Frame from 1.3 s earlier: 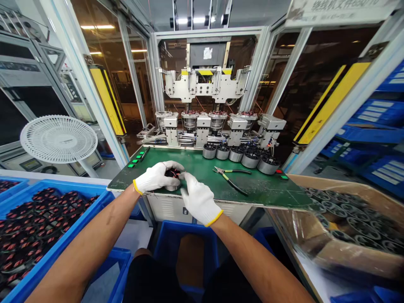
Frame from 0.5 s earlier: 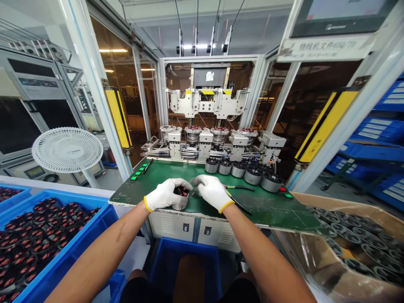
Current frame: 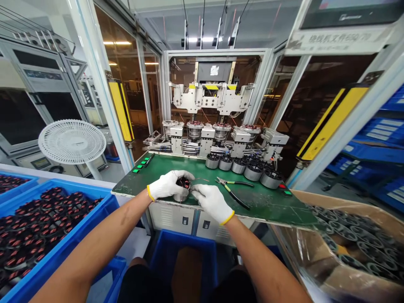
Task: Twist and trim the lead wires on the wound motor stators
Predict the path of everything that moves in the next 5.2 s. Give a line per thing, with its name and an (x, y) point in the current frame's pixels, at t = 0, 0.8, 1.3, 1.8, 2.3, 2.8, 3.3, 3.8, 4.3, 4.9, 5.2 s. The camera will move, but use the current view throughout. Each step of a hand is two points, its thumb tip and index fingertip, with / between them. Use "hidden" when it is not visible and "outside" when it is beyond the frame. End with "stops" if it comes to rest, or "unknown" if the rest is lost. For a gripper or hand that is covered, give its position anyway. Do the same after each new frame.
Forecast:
left hand: (187, 192)/(192, 179) (180, 210)/(189, 207) (189, 178)/(195, 178) (181, 196)/(183, 190) (183, 197)/(187, 190) (184, 193)/(190, 186) (184, 192)/(179, 177) (185, 196)/(187, 178) (185, 196)/(187, 179) (183, 197)/(188, 179) (179, 199)/(189, 181)
right hand: (193, 192)/(190, 191) (195, 189)/(194, 188) (193, 202)/(192, 202) (190, 206)/(190, 205) (200, 188)/(193, 182) (189, 196)/(190, 187) (204, 199)/(201, 193) (190, 191)/(187, 178) (193, 188)/(189, 197) (192, 195)/(190, 192) (186, 198)/(182, 202)

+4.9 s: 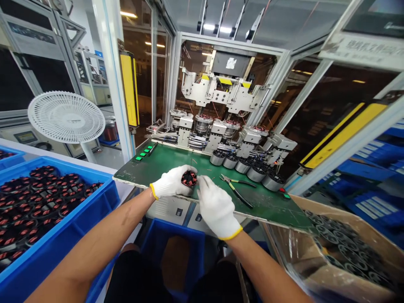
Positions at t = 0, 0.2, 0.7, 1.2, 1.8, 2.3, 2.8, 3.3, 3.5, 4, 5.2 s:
copper-wound motor stator: (188, 182) (188, 182) (187, 183) (187, 183) (189, 181) (190, 184) (191, 185) (189, 185) (193, 182) (194, 183) (195, 187)
left hand: (190, 192)/(195, 174) (186, 193)/(197, 177) (188, 190)/(193, 164) (189, 189)/(189, 173) (192, 190)/(187, 174) (194, 192)/(197, 178) (194, 185)/(199, 177) (195, 184)/(199, 180) (192, 189)/(198, 186) (194, 188)/(195, 185) (199, 178)/(200, 180)
right hand: (201, 191)/(198, 188) (195, 193)/(189, 196) (207, 192)/(201, 187) (200, 185)/(201, 186) (193, 177)/(187, 163) (203, 176)/(200, 176) (202, 173)/(198, 171) (201, 195)/(197, 201) (200, 192)/(199, 201) (206, 186)/(198, 176) (204, 194)/(202, 195)

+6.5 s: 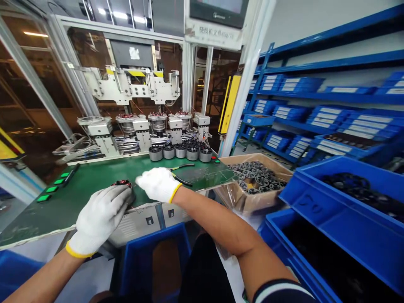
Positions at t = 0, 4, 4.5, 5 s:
left hand: (127, 199)/(129, 190) (128, 197)/(128, 178) unknown

